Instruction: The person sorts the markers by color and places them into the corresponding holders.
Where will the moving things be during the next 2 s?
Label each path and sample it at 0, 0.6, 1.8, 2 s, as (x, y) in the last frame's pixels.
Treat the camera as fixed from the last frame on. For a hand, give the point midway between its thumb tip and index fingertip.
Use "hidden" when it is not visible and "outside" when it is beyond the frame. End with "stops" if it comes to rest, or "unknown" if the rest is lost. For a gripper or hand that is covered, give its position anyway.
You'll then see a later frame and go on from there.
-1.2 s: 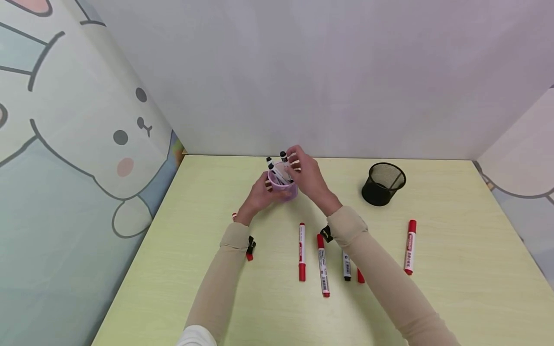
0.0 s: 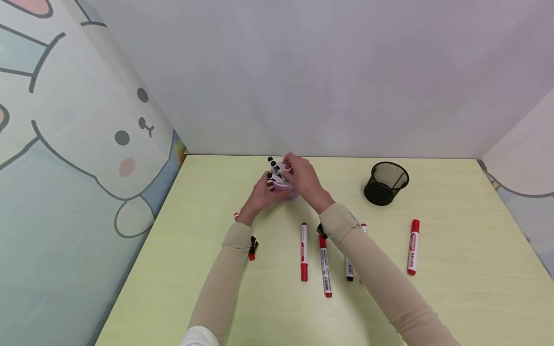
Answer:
right hand: (283, 168) (287, 168) (303, 179) (306, 185)

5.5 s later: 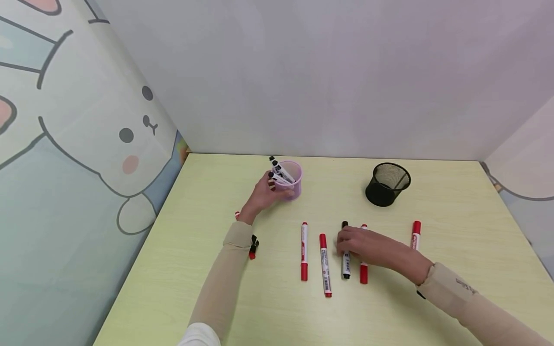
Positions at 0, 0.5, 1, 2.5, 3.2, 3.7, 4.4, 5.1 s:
white marker with black cap: (345, 250) (342, 242) (335, 231) (319, 184) (314, 166) (310, 155) (301, 153) (295, 163)
right hand: (347, 260) (344, 251) (338, 239) (319, 189) (313, 168) (308, 154) (301, 150) (294, 157)

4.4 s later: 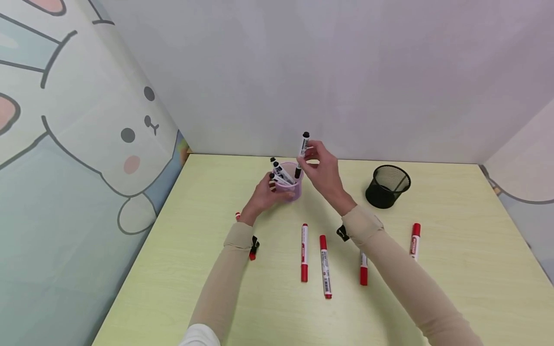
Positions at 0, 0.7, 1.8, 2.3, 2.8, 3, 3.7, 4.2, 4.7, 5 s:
white marker with black cap: (302, 155) (295, 164) (289, 172) stops
left hand: (286, 183) (286, 184) (286, 183) (286, 183) (287, 184) (287, 184) (280, 184) (277, 188) (275, 194) (273, 198)
right hand: (302, 152) (294, 159) (288, 166) (287, 167) (288, 169) (289, 169) (297, 172) (311, 176) (327, 183) (337, 190)

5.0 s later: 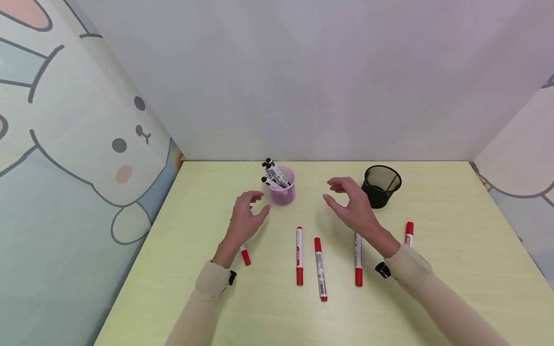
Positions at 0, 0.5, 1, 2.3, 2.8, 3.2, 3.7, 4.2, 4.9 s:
white marker with red cap: (242, 245) (242, 245) (242, 245) (242, 245) (242, 245) (238, 244) (237, 243) (237, 242) (243, 232)
left hand: (266, 202) (259, 212) (250, 220) (231, 230) (233, 232) (233, 234) (232, 235) (232, 231) (238, 219)
right hand: (328, 192) (345, 201) (360, 209) (400, 197) (393, 193) (388, 192) stops

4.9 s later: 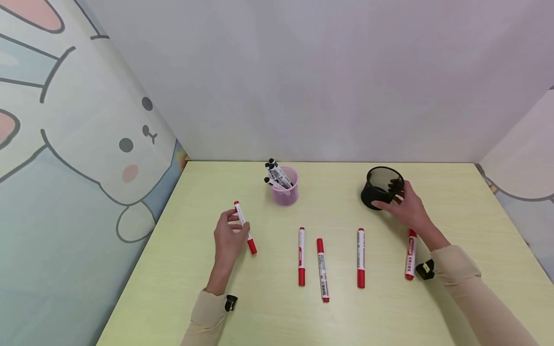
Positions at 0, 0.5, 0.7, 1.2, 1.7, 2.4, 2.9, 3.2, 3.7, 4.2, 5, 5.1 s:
white marker with red cap: (245, 228) (257, 220) (264, 217) (281, 206) (297, 196) (319, 184) (332, 181) (338, 176) (351, 171) (365, 169) (387, 170) (387, 171)
left hand: (240, 219) (254, 212) (261, 209) (280, 199) (297, 190) (321, 181) (336, 178) (342, 173) (357, 169) (371, 167) (394, 167) (395, 169)

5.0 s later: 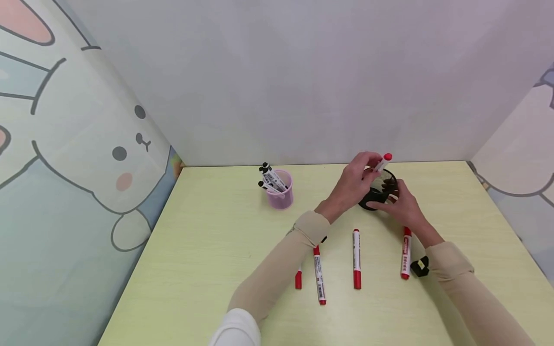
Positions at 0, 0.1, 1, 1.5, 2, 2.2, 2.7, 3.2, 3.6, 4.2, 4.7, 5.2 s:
white marker with red cap: (377, 170) (378, 172) (378, 183) (388, 188) (385, 184) stops
left hand: (385, 167) (386, 169) (388, 180) (394, 188) (395, 188) (394, 188) (393, 193) (388, 203) (382, 213) (376, 229) (369, 239) (362, 246)

